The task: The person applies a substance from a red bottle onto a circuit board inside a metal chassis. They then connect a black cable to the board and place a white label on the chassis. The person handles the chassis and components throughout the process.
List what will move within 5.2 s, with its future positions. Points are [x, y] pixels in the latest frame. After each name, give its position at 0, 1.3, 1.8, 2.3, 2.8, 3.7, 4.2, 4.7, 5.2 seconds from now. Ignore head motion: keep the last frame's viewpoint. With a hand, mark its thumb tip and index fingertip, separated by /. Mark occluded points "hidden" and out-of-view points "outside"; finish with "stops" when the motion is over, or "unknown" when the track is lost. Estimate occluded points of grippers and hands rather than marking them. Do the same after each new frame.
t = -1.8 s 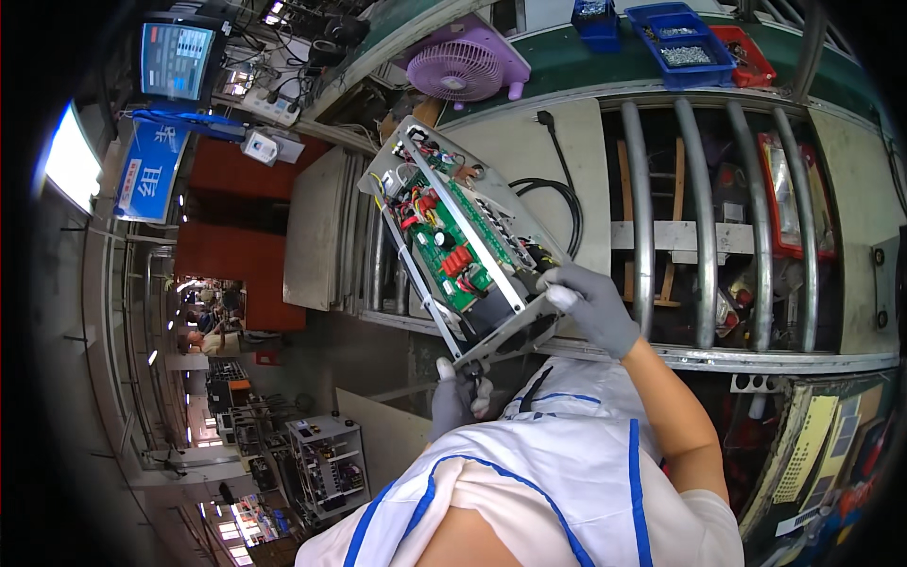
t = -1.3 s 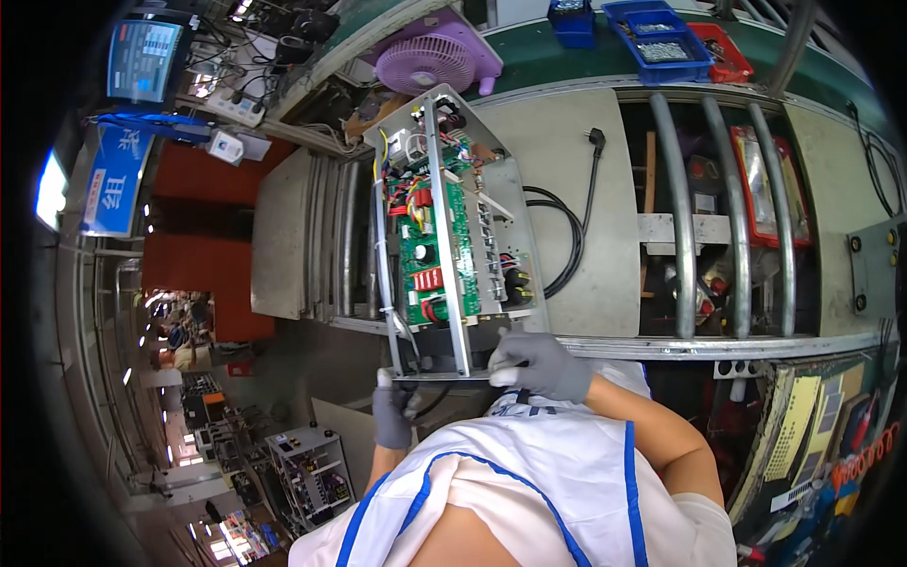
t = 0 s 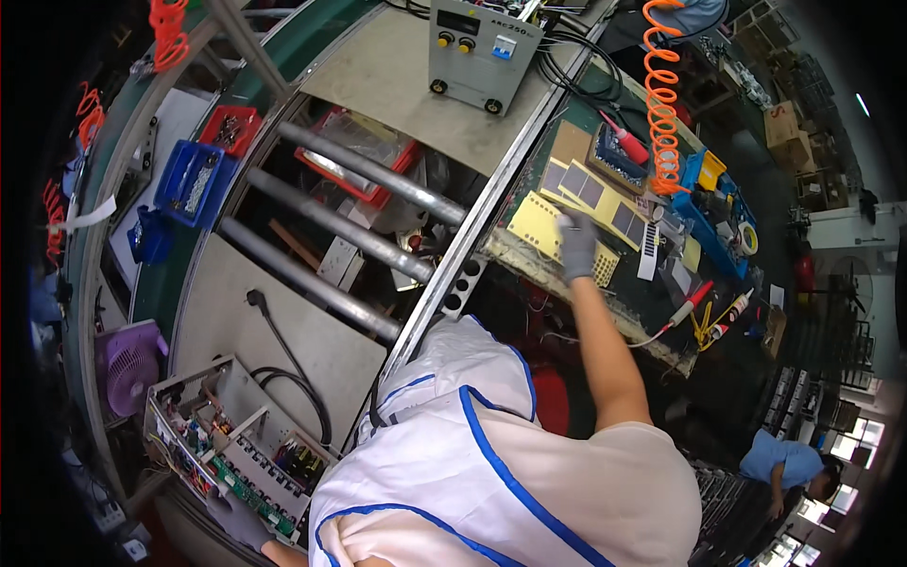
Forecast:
open metal chassis with green circuit board: [238, 451] [240, 474] [245, 489] [239, 457] [237, 439] [222, 460] [229, 472] [229, 465] [225, 450]
red squeeze bottle with nozzle: [631, 145] hidden hidden [199, 334] [196, 298] [137, 435] [141, 477] [153, 451] [179, 325]
left hand: [220, 488]/[212, 487] [245, 480]/[254, 489] [269, 488]/[268, 497] [283, 496]/[285, 509] [279, 487]/[291, 504] [231, 491]/[251, 497] [227, 488]/[251, 497] [230, 487]/[249, 492] [229, 495]/[244, 500]
right hand: [560, 220]/[564, 212] [379, 239]/[373, 222] [319, 265]/[318, 248] [224, 297]/[229, 269] [212, 254]/[226, 251] [165, 373]/[144, 365] [146, 396]/[132, 388] [174, 378]/[152, 379] [197, 280]/[202, 259]

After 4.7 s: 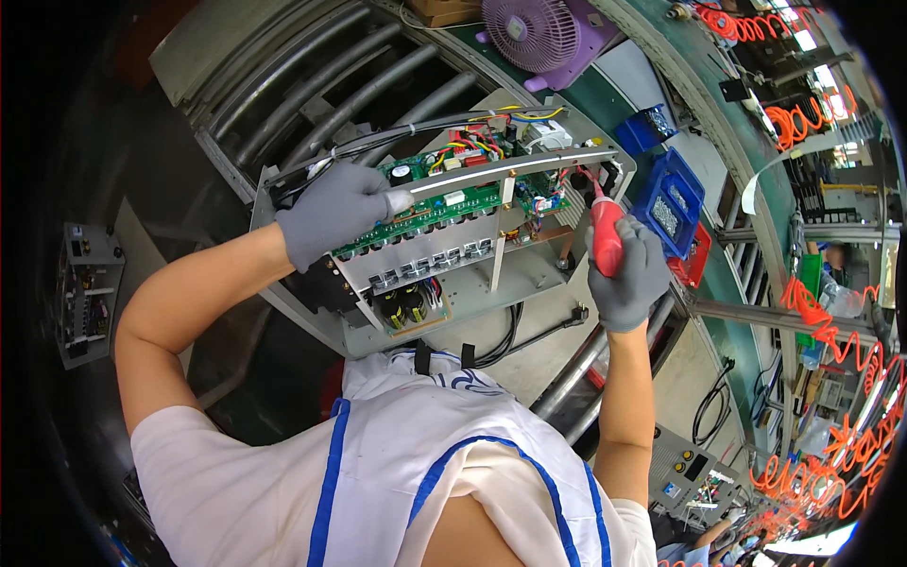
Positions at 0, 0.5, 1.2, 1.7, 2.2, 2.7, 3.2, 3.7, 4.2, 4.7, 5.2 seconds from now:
open metal chassis with green circuit board: [439, 223] [460, 225] [474, 224] [481, 219] [474, 208] [472, 207] [462, 201] stops
red squeeze bottle with nozzle: [607, 231] [642, 316] [588, 323] [586, 313] [569, 257] [559, 248] [555, 247] [605, 257] [599, 251] [598, 248] [590, 235]
left hand: [404, 202]/[381, 222] [393, 195]/[375, 214] [388, 189]/[367, 212] [384, 192]/[360, 217] [384, 196]/[359, 217] [383, 198]/[359, 217] [374, 204]/[350, 215] [373, 206]/[350, 226] stops
right hand: [596, 233]/[624, 220] [655, 318]/[659, 312] [579, 319]/[603, 317] [579, 313]/[604, 307] [563, 259]/[584, 252] [555, 246]/[573, 241] [552, 251]/[568, 245] [627, 266]/[619, 260] [619, 260]/[612, 253] [616, 258]/[611, 250] [591, 244]/[604, 237]

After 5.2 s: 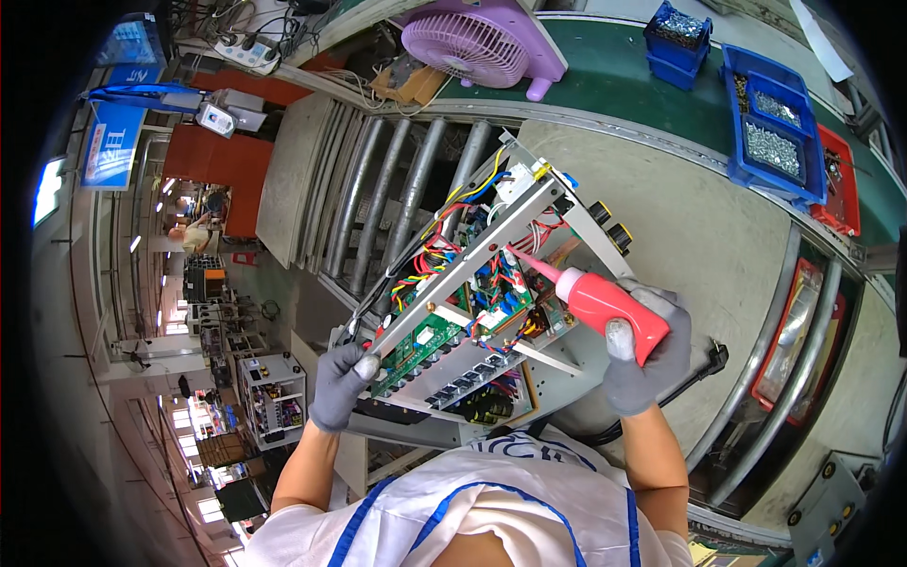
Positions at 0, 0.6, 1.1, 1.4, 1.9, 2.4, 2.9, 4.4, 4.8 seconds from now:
open metal chassis with green circuit board: [478, 296] [474, 297] [468, 331] [462, 336] [460, 345] [464, 348] [480, 353] [494, 340] [471, 366]
red squeeze bottle with nozzle: [605, 308] [602, 306] [607, 403] [593, 390] [573, 406] [671, 412] [584, 422] [585, 448] [556, 453]
left hand: [373, 364]/[373, 374] [373, 357]/[377, 364] [381, 342]/[387, 357] [384, 344]/[393, 354] [386, 344]/[391, 355] [387, 329]/[396, 340] [380, 329]/[394, 330] [358, 353]/[360, 360] [378, 342]/[389, 344]
right hand: [607, 322]/[638, 295] [609, 319]/[642, 292] [614, 425]/[657, 390] [593, 409]/[637, 382] [574, 418]/[611, 414] [689, 425]/[691, 399] [588, 422]/[604, 413] [581, 459]/[602, 435] [557, 462]/[566, 446]

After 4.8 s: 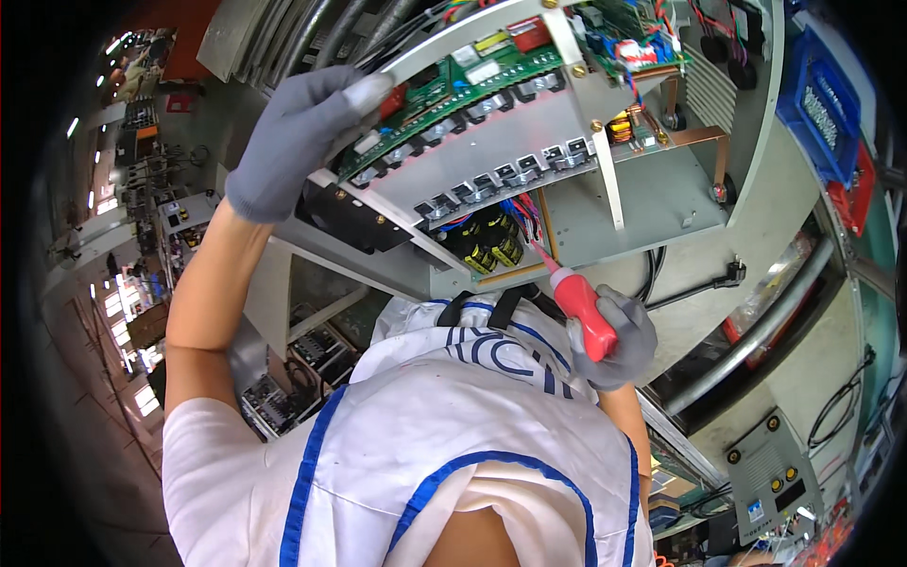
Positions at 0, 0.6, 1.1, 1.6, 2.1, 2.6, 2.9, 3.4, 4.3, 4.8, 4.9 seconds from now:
open metal chassis with green circuit board: [517, 149] [489, 145] [465, 138] [483, 143] [473, 147] [465, 143] [515, 229] [469, 266] [492, 241] [468, 249] [467, 246]
red squeeze bottle with nozzle: [581, 308] [572, 302] [550, 264] [630, 262] [657, 271] [664, 287] [748, 391] [640, 381] [629, 369] [467, 353] [462, 342]
left hand: [379, 82]/[385, 101] [399, 91]/[406, 107] [400, 100]/[410, 113] [389, 93]/[399, 116] [401, 71]/[377, 117] [394, 144]/[406, 152] [473, 333]/[490, 300] [328, 331]/[277, 278] [350, 313]/[304, 261] [361, 315]/[327, 264] [361, 315]/[328, 265]
right hand: [575, 320]/[601, 298] [573, 317]/[585, 282] [546, 263]/[560, 241] [642, 253]/[657, 245] [693, 279]/[673, 252] [698, 294]/[675, 264] [777, 419]/[766, 374] [631, 386]/[701, 375] [621, 385]/[691, 376] [462, 376]/[509, 342] [464, 357]/[496, 324]

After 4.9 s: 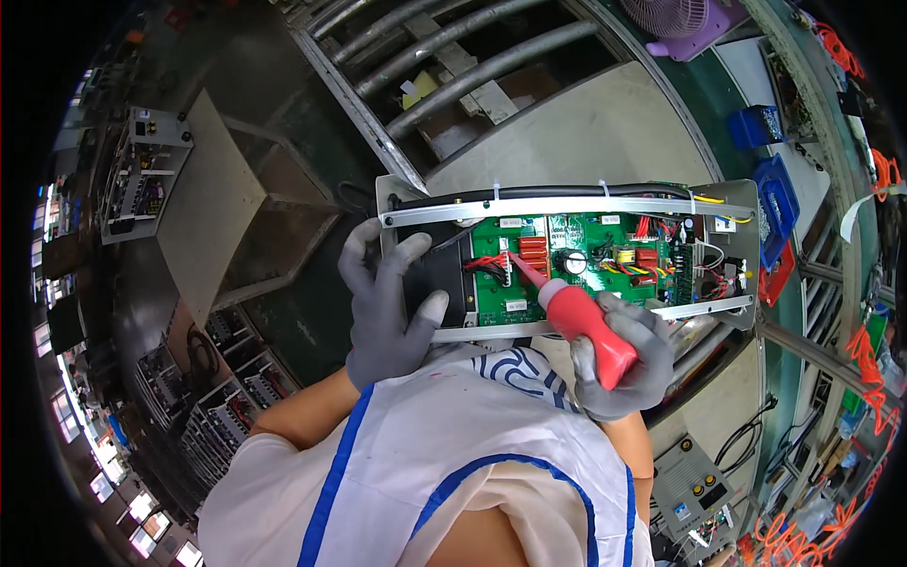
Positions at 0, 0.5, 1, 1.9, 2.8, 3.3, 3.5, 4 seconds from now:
red squeeze bottle with nozzle: [581, 326] [609, 322] [605, 329] [612, 313] [724, 319] [712, 316] [722, 315] [746, 323]
left hand: [429, 298]/[419, 241] [430, 302]/[425, 248] [431, 302]/[425, 254] [430, 306]/[428, 257] [419, 301]/[408, 239] stops
right hand: [575, 338]/[618, 313] [606, 329]/[643, 305] [604, 333]/[638, 308] [615, 312]/[638, 289] [740, 329]/[751, 312] [710, 318]/[742, 309] [720, 316]/[750, 309] [766, 332]/[767, 323]

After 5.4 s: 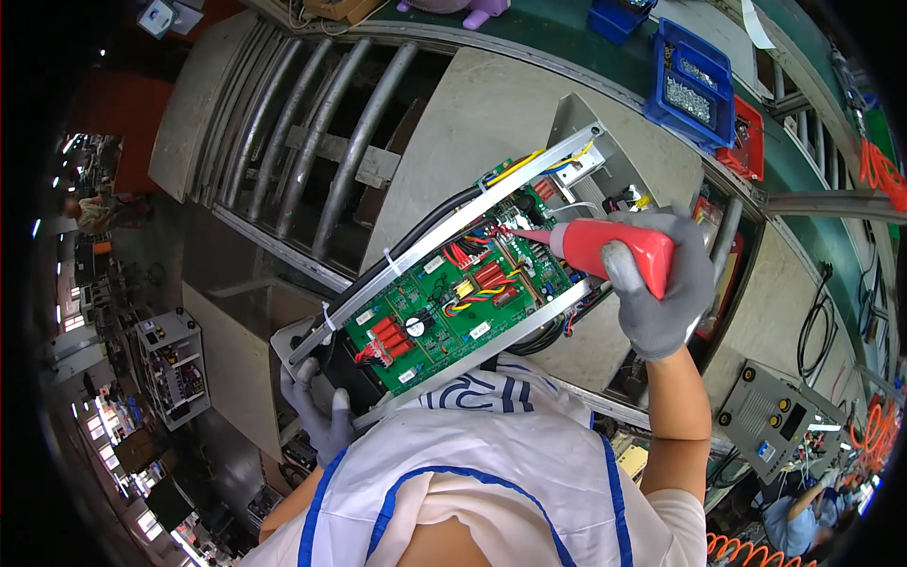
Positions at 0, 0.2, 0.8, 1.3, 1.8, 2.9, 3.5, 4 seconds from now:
red squeeze bottle with nozzle: [607, 249] [612, 258] [625, 268] [629, 275] [629, 277] [652, 230] [660, 233] [671, 222]
right hand: [604, 248]/[632, 221] [610, 257]/[638, 229] [619, 265]/[650, 238] [624, 271]/[653, 244] [623, 276]/[651, 247] [647, 228]/[676, 209] [653, 229]/[682, 211] [676, 216]/[694, 197]

